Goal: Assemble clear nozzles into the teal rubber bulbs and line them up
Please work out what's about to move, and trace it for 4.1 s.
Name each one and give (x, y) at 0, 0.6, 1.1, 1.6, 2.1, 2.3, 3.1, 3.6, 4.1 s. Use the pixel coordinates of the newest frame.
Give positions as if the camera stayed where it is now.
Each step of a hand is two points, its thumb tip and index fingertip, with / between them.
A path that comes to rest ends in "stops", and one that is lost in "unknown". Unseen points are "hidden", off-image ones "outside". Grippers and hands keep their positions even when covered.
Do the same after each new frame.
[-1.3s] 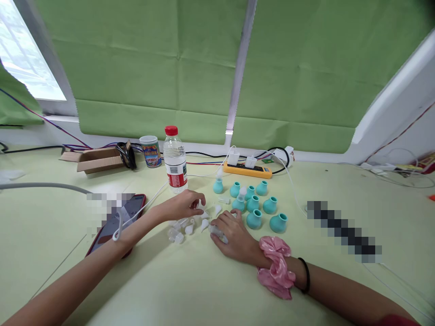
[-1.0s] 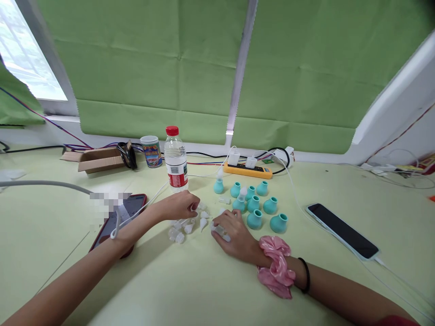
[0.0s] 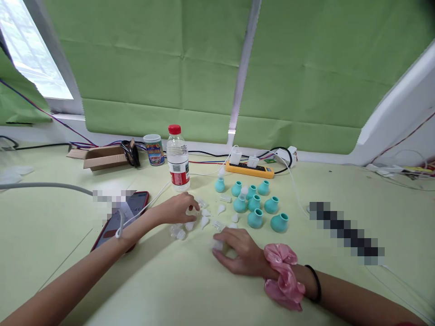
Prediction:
clear plastic nozzle: (218, 244) (216, 227) (221, 229) (220, 224) (220, 223) (220, 223) (219, 224) (220, 219) (221, 217)
left hand: (197, 216)/(201, 211) (209, 220)/(214, 218) (215, 229)/(220, 224) (220, 225)/(225, 223) (218, 227)/(227, 222) (218, 227)/(227, 223) (224, 227)/(224, 230) (221, 217)/(223, 224) (222, 218)/(224, 214)
right hand: (217, 247)/(215, 238) (218, 233)/(217, 226) (218, 233)/(218, 227) (221, 229)/(220, 225) (222, 226)/(220, 222) (222, 226)/(221, 222) (222, 228)/(219, 220) (245, 213)/(249, 202) (251, 225)/(255, 218)

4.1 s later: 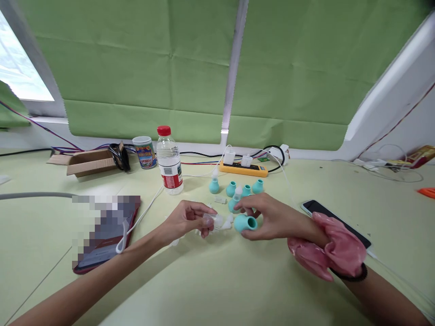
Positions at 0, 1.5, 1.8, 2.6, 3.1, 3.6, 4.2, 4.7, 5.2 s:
teal rubber bulb: (245, 224) (233, 230) (244, 215) (238, 223) (238, 225) (239, 237) (241, 241) (224, 234) (209, 193)
clear plastic nozzle: (215, 221) (214, 228) (228, 200) (215, 222) (219, 222) (220, 231) (222, 237) (231, 221) (213, 182)
white pointed nozzle tip: hidden hidden hidden (201, 221) (204, 215) (206, 228) (206, 236) (234, 216) (214, 178)
left hand: (215, 222)/(217, 217) (219, 237)/(227, 227) (213, 221)/(220, 211) (200, 225)/(204, 224) (205, 222)/(206, 213) (212, 239)/(214, 238) (214, 246)/(211, 245) (206, 203)/(211, 200) (213, 231)/(217, 217)
right hand: (245, 227)/(249, 220) (221, 247)/(225, 243) (229, 214)/(229, 218) (221, 231)/(221, 227) (227, 227)/(225, 222) (226, 242)/(225, 229) (224, 249)/(221, 241) (228, 228)/(230, 226) (213, 186)/(213, 181)

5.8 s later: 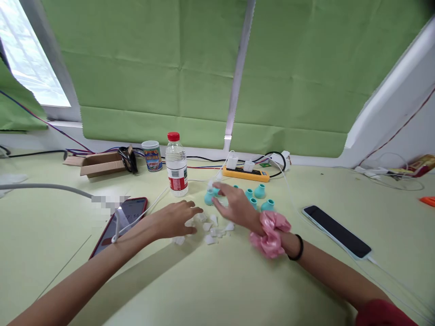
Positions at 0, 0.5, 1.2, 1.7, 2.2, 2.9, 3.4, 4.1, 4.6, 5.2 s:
clear plastic nozzle: hidden (209, 212) (209, 212) (210, 212) (210, 212) (212, 211) (220, 219) (219, 217) (219, 217) (217, 220)
left hand: (196, 230)/(204, 212) (190, 235)/(197, 221) (206, 223)/(202, 220) (203, 216)/(206, 217) (205, 215)/(209, 218) (203, 213)/(205, 213) (217, 222)/(220, 219) (215, 220)/(222, 213) (214, 224)/(222, 213) (218, 222)/(221, 220)
right hand: (215, 201)/(211, 187) (216, 237)/(208, 230) (220, 229)/(214, 222) (216, 233)/(213, 226) (215, 224)/(210, 211) (218, 215)/(215, 212) (221, 215)/(216, 213) (220, 221)/(216, 215) (220, 220)/(216, 215) (220, 226)/(216, 217)

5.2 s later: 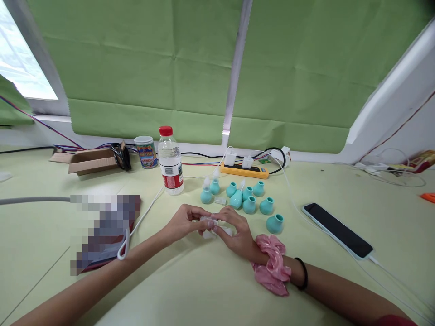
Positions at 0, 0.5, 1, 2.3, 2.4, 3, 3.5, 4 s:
teal rubber bulb: (249, 206) (249, 206) (249, 206) (226, 213) (226, 213) (226, 220) (226, 228) (231, 239)
clear plastic nozzle: (211, 223) (211, 221) (211, 216) (204, 208) (204, 209) (210, 215) (211, 224) (211, 236)
left hand: (213, 224)/(217, 221) (213, 220)/(219, 220) (210, 217)/(212, 213) (204, 200)/(204, 201) (203, 200)/(202, 204) (213, 218)/(214, 211) (216, 231)/(215, 223) (219, 244)/(219, 249)
right hand: (215, 228)/(210, 218) (214, 228)/(210, 219) (225, 208)/(222, 200) (219, 221)/(214, 214) (219, 218)/(217, 215) (220, 223)/(221, 222) (221, 233)/(219, 231) (224, 259)/(221, 250)

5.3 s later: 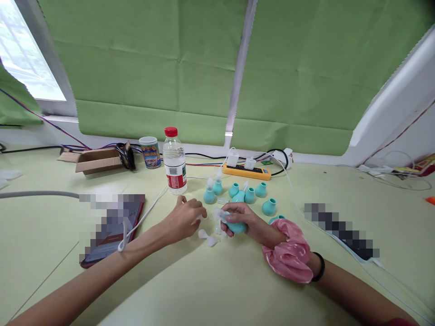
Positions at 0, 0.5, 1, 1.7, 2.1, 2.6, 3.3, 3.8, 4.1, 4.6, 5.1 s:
teal rubber bulb: (235, 225) (237, 217) (239, 229) (237, 225) (238, 232) (191, 201) stops
clear plastic nozzle: (223, 216) (222, 212) (223, 221) (223, 215) (223, 219) (191, 192) stops
clear plastic nozzle: hidden hidden hidden hidden hidden (227, 232) (226, 221) (224, 222) (223, 227) (223, 225) (218, 224)
white pointed nozzle tip: hidden (210, 208) (213, 217) (213, 208) (214, 211) (191, 189) (189, 186) stops
left hand: (199, 220)/(204, 221) (212, 215)/(210, 205) (213, 227)/(215, 214) (216, 215)/(219, 208) (217, 213)/(223, 212) (195, 189)/(195, 187) (204, 212)/(213, 212) (205, 221)/(206, 229) (203, 221)/(208, 223) (213, 223)/(215, 223) (216, 227)/(219, 222)
right hand: (225, 218)/(222, 220) (221, 219)/(219, 213) (224, 228)/(219, 214) (224, 215)/(221, 214) (224, 210)/(220, 218) (217, 233)/(213, 226) (224, 224)/(217, 213) (222, 227)/(218, 216) (219, 230)/(216, 224) (220, 229)/(215, 224) (217, 229)/(213, 222)

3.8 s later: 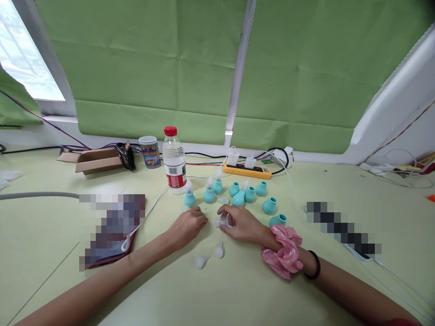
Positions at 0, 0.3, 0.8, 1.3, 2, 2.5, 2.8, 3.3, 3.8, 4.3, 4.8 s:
teal rubber bulb: (278, 221) (278, 221) (278, 221) (278, 221) (278, 221) (278, 221) (278, 221) (278, 221) (278, 224) (263, 230) (259, 238)
clear plastic nozzle: (224, 222) (223, 227) (222, 225) (218, 224) (218, 221) (218, 220) (215, 224) (215, 225) (215, 219) (215, 221) (215, 214)
left hand: (205, 221)/(207, 229) (203, 220)/(208, 222) (213, 222)/(215, 222) (216, 227)/(219, 221) (212, 228)/(219, 219) (214, 220)/(220, 218) (219, 223)/(217, 232) (221, 229)/(221, 233) (220, 226)/(222, 222) (221, 233)/(221, 219) (220, 222)/(223, 208)
right hand: (222, 226)/(218, 216) (219, 230)/(216, 224) (220, 229)/(215, 223) (217, 229)/(213, 222) (216, 228)/(214, 222) (217, 226)/(215, 220) (216, 228)/(211, 220) (217, 230)/(211, 221) (277, 218)/(276, 206) (273, 230)/(260, 226) (264, 246)/(254, 236)

